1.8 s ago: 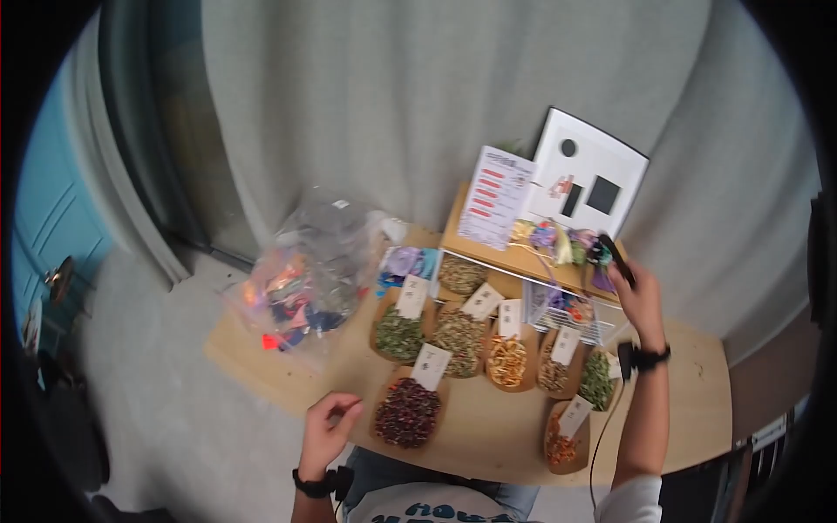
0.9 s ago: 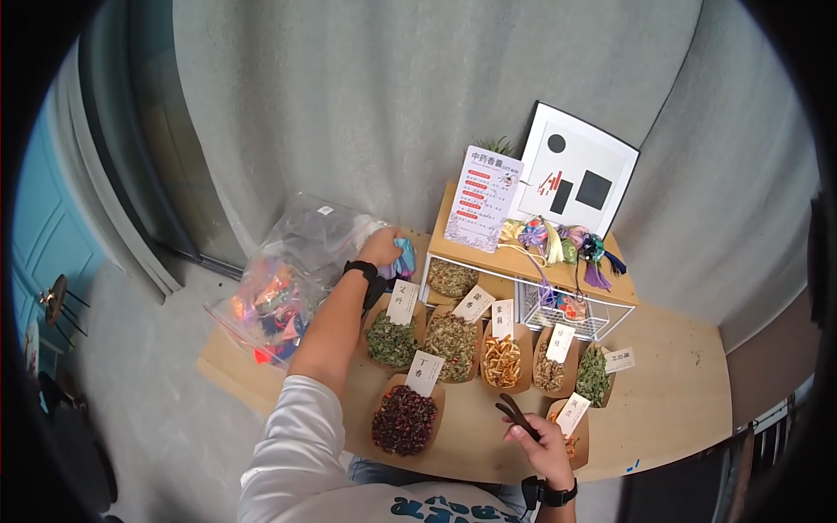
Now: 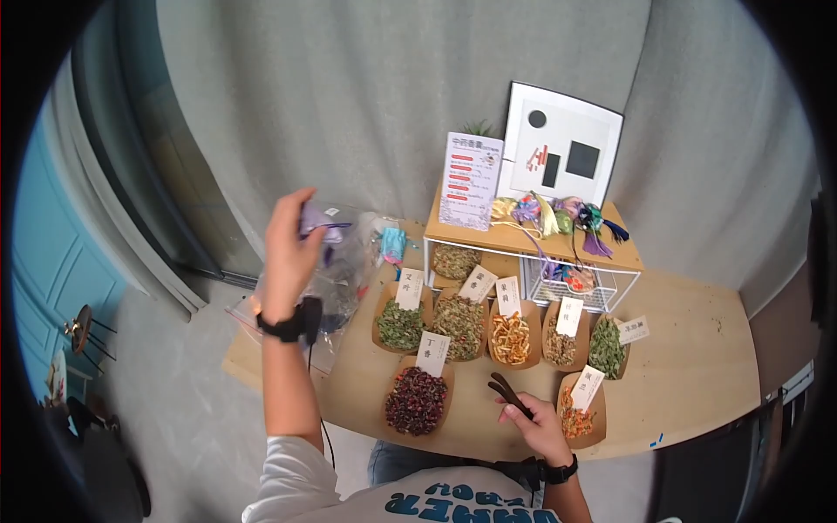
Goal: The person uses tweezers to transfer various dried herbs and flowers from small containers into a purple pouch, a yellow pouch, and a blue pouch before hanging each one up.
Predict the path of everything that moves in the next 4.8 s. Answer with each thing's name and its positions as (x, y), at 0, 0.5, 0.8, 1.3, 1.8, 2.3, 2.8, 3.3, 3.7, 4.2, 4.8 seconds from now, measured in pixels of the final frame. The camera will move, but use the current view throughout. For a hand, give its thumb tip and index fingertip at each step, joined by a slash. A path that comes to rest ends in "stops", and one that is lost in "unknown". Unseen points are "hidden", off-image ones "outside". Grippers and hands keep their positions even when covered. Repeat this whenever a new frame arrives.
dark wooden tweezers: (511, 397) (534, 415) (552, 414) (515, 418) (504, 420) (526, 402) (547, 363) (556, 332) (527, 328) (527, 333) (523, 338)
purple pouch with tassel: (318, 222) (511, 431) (520, 420) (505, 418) (500, 422) (509, 419) (501, 400) (498, 383) stops
left hand: (316, 231)/(310, 190) (504, 438)/(523, 400) (512, 436)/(513, 411) (487, 418)/(479, 418) (481, 421)/(475, 424) (510, 443)/(502, 390) (518, 407)/(507, 382) (513, 384)/(495, 365) (516, 389)/(504, 370) stops
right hand: (504, 409)/(500, 407) (515, 425)/(514, 416) (521, 420)/(517, 414) (515, 424)/(515, 410) (510, 427)/(512, 414) (521, 420)/(528, 394) (562, 372)/(565, 371) (546, 336)/(553, 334) (539, 338)/(543, 329) (540, 343)/(545, 338) (537, 348)/(539, 341)

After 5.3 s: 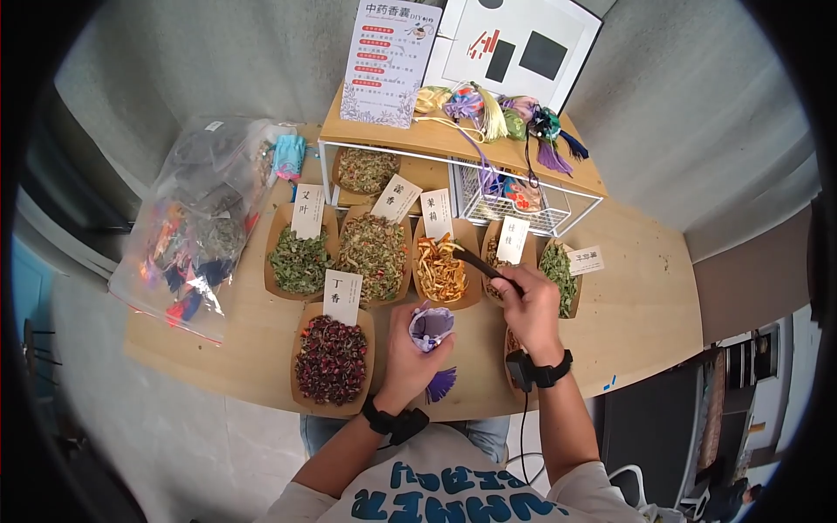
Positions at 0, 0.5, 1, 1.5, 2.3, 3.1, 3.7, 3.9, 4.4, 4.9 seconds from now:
dark wooden tweezers: (487, 269) (475, 325) (472, 271) (464, 263) (486, 276) (468, 340) (457, 284) (453, 279) (483, 295) (481, 292)
right hand: (496, 284)/(499, 275) (498, 333)/(502, 319) (487, 282)/(496, 279) (481, 272)/(489, 272) (503, 287)/(506, 283) (494, 356)/(495, 341) (479, 291)/(481, 286) (480, 289)/(478, 282) (502, 304)/(503, 294) (499, 296)/(502, 292)

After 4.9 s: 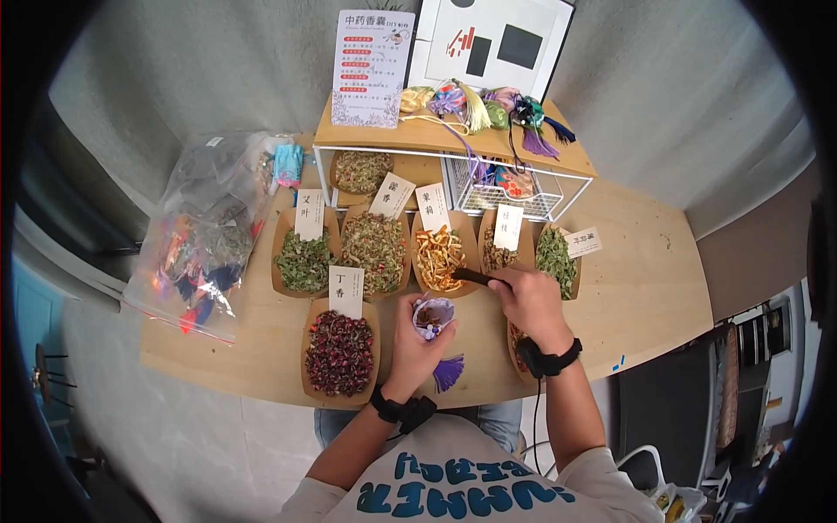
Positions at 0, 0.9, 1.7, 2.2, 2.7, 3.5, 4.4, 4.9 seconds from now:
dark wooden tweezers: (479, 277) (476, 262) (478, 265) (466, 263) (469, 304) (464, 309) (458, 253) (473, 261)
right hand: (495, 280)/(499, 276) (494, 271)/(499, 270) (492, 270)/(503, 273) (485, 269)/(493, 273) (487, 311)/(490, 299) (484, 317)/(483, 301) (474, 260)/(477, 255) (491, 266)/(495, 262)

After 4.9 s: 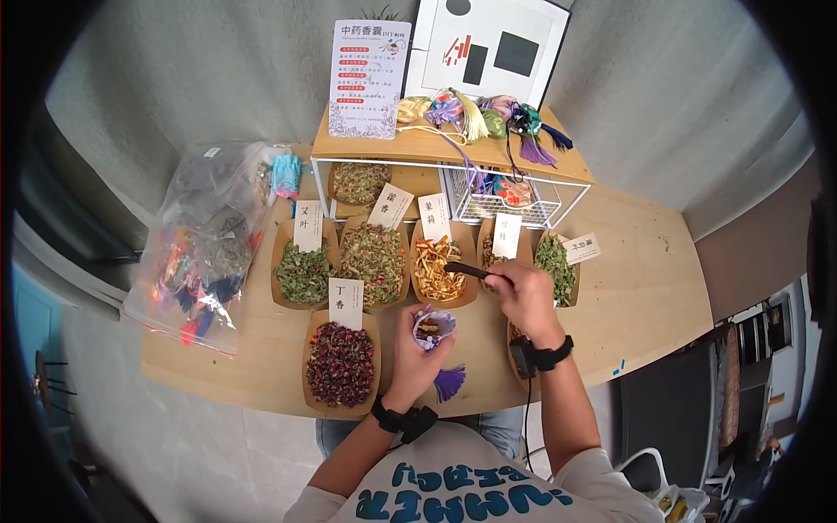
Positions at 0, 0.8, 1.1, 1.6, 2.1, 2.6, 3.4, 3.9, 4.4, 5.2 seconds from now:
dark wooden tweezers: (472, 271) (462, 279) (461, 277) (448, 276) (479, 291) (488, 284) (472, 276) (476, 301) (468, 286) (467, 284)
right hand: (490, 276)/(494, 272) (473, 287)/(478, 281) (475, 286)/(481, 282) (464, 285)/(471, 282) (495, 300)/(499, 291) (501, 293)/(507, 287) (486, 283)/(493, 281) (496, 308)/(492, 295) (489, 296)/(486, 283) (483, 292)/(484, 284)

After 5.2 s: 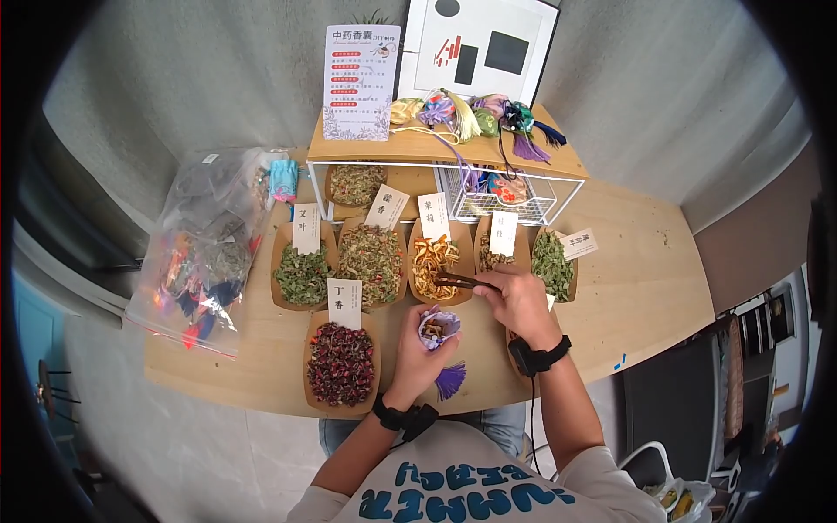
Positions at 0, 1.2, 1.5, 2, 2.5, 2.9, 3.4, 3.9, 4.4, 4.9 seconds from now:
dark wooden tweezers: (464, 281) (448, 284) (450, 284) (471, 288) (471, 276) (463, 289) (468, 294) (469, 285) (469, 311) (459, 285)
right hand: (480, 289)/(481, 280) (466, 290)/(472, 288) (469, 288)/(470, 285) (492, 296)/(495, 287) (491, 285)/(496, 287) (478, 296)/(485, 291) (480, 302)/(484, 291) (484, 295)/(486, 286) (488, 317)/(488, 303) (475, 297)/(477, 288)

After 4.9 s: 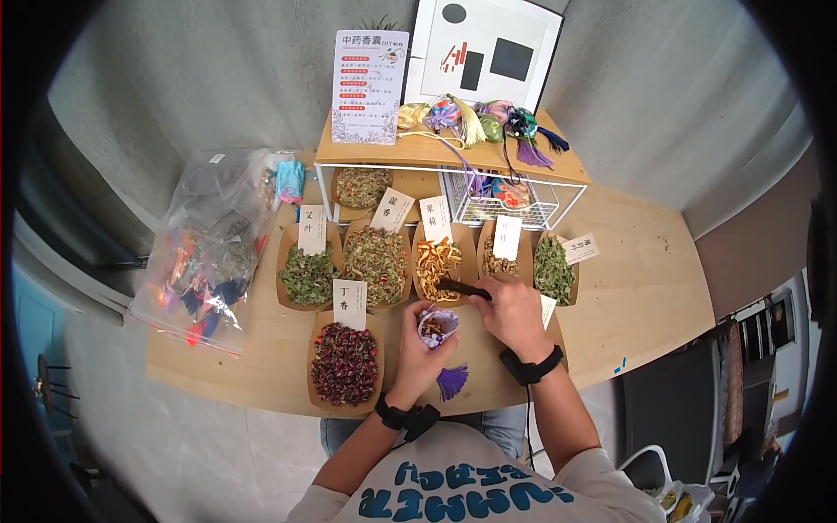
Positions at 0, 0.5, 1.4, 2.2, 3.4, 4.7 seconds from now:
dark wooden tweezers: (463, 288) (462, 289) (464, 290) (480, 310) (485, 351) (546, 92)
purple pouch with tassel: (438, 328) (438, 328) (439, 327) (437, 328) (459, 374) (557, 189)
left hand: (456, 334)/(430, 306) (458, 333)/(429, 304) (457, 332)/(429, 304) (458, 333)/(431, 306) (441, 366)/(441, 348) (344, 359)/(332, 334)
right hand: (478, 299)/(481, 290) (475, 298)/(479, 290) (476, 299)/(478, 287) (497, 320)/(499, 303) (458, 371)/(469, 351) (547, 120)/(548, 123)

